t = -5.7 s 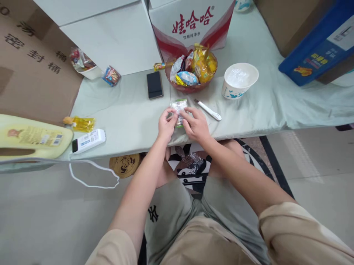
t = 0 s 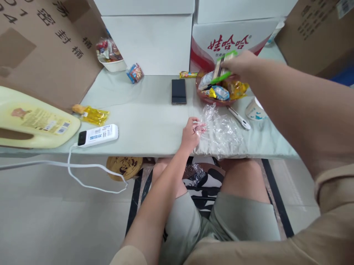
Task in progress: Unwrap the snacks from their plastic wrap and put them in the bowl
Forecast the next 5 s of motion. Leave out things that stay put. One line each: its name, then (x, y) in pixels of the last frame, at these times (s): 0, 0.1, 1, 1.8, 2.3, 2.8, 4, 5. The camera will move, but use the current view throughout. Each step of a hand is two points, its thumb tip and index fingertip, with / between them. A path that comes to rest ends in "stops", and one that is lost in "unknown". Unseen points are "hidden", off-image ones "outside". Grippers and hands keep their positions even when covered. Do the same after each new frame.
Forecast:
clear plastic wrap sheet: (220, 133) (219, 134) (196, 141) (197, 145) (196, 143) (200, 147) (204, 152) (210, 171)
left hand: (201, 127)/(199, 123) (202, 127)/(200, 123) (170, 119)/(164, 116) (181, 135)/(182, 128) (174, 142)/(173, 139) (176, 123)/(169, 128) (203, 154)/(187, 133) (198, 156)/(193, 159)

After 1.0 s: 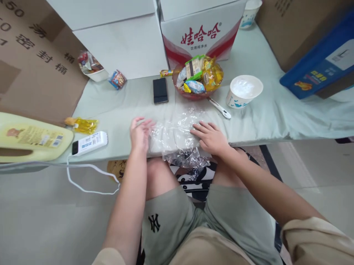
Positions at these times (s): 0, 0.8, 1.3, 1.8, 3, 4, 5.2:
clear plastic wrap sheet: (178, 138) (180, 142) (179, 139) (176, 143) (182, 147) (184, 164) (195, 153)
left hand: (149, 120)/(143, 118) (162, 134)/(163, 126) (158, 141)/(158, 139) (147, 123)/(145, 129) (178, 150)/(168, 131) (171, 152)/(170, 155) (186, 156)/(182, 144)
right hand: (201, 139)/(190, 131) (202, 138)/(192, 130) (200, 132)/(200, 133) (206, 137)/(210, 125) (187, 142)/(190, 142) (192, 164)/(192, 151) (204, 157)/(209, 146)

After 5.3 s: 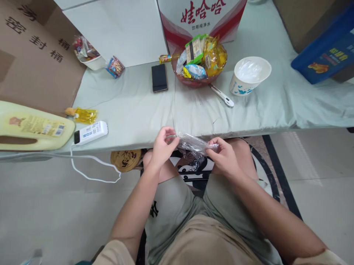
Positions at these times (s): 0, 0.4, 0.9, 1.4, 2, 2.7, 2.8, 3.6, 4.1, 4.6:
green snack packet: (195, 49) (195, 49) (195, 49) (195, 49) (195, 49) (195, 49) (195, 49) (195, 49) (204, 53) (248, 22)
clear plastic wrap sheet: (192, 144) (207, 151) (225, 141) (248, 73) (243, 73) (280, 26) hidden hidden hidden hidden
white paper cup with blue print: (249, 76) (249, 76) (249, 76) (248, 75) (247, 75) outside stops
red bowl of snacks: (199, 63) (199, 63) (199, 63) (199, 63) (199, 63) (199, 63) (199, 63) (197, 63) (215, 66) (255, 40)
left hand: (179, 140)/(173, 134) (210, 157)/(206, 145) (207, 139)/(199, 137) (189, 118)/(189, 121) stops
right hand: (205, 149)/(210, 147) (207, 162)/(207, 156) (231, 140)/(236, 142) (243, 90)/(244, 79) (242, 92)/(238, 87) (241, 83)/(248, 74) (239, 86)/(246, 75) (210, 83)/(203, 77) (224, 87)/(224, 86) (253, 57)/(256, 58)

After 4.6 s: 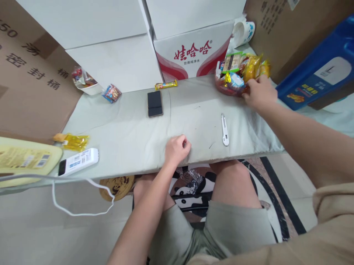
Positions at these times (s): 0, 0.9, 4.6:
green snack packet: (233, 63) (240, 49) hidden
red bowl of snacks: (241, 76) (247, 62) hidden
blue snack packet in plastic wrap: (112, 93) (112, 93) (89, 116)
white rectangular bowl: (91, 88) (91, 88) (76, 111)
left hand: (186, 144)/(185, 147) (185, 144)/(184, 148) (155, 140)/(159, 140)
right hand: (241, 89)/(243, 89) (235, 87)/(241, 78) (98, 120)/(96, 114)

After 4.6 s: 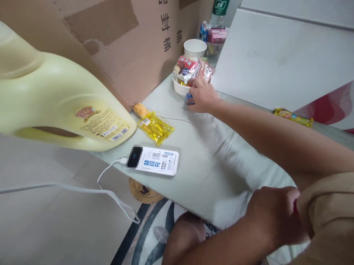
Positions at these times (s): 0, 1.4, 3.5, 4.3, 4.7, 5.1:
blue snack packet in plastic wrap: (190, 99) hidden (340, 193) (319, 172) (301, 177) outside
white rectangular bowl: (185, 85) outside outside outside outside outside
white paper cup with blue print: (195, 50) (195, 50) outside outside outside outside
left hand: (303, 209)/(301, 208) (309, 235)/(298, 233) (341, 230)/(337, 229) (317, 182)/(314, 161) (319, 190)/(288, 163) outside/(333, 203)
right hand: (190, 105)/(190, 96) (314, 154)/(310, 133) outside outside outside outside

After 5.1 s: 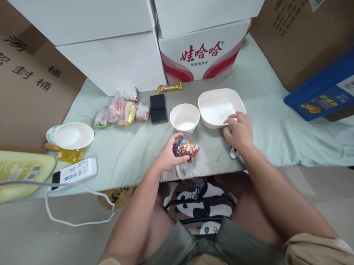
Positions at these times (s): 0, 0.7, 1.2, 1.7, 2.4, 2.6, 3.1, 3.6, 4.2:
white utility knife: (233, 149) (245, 133) (204, 147) (195, 144) (209, 139) (211, 138) (227, 139) stops
blue snack packet in plastic wrap: (186, 149) (174, 135) (182, 140) (187, 136) (176, 135) (196, 149) (185, 146) (196, 150) (203, 141)
left hand: (190, 158)/(184, 137) (166, 130)/(179, 128) (186, 143)/(186, 137) (194, 146)/(188, 127) (184, 143)/(166, 127) (201, 157)/(190, 142) (187, 150)/(184, 135) (195, 155)/(192, 151) (170, 140)/(171, 136)
right hand: (225, 126)/(220, 123) (246, 139)/(251, 128) (198, 154)/(195, 150) (200, 149)/(197, 156) (213, 142)/(210, 140) (216, 139)/(213, 139) (201, 151)/(197, 142) (200, 153)/(196, 142) (229, 139)/(219, 131)

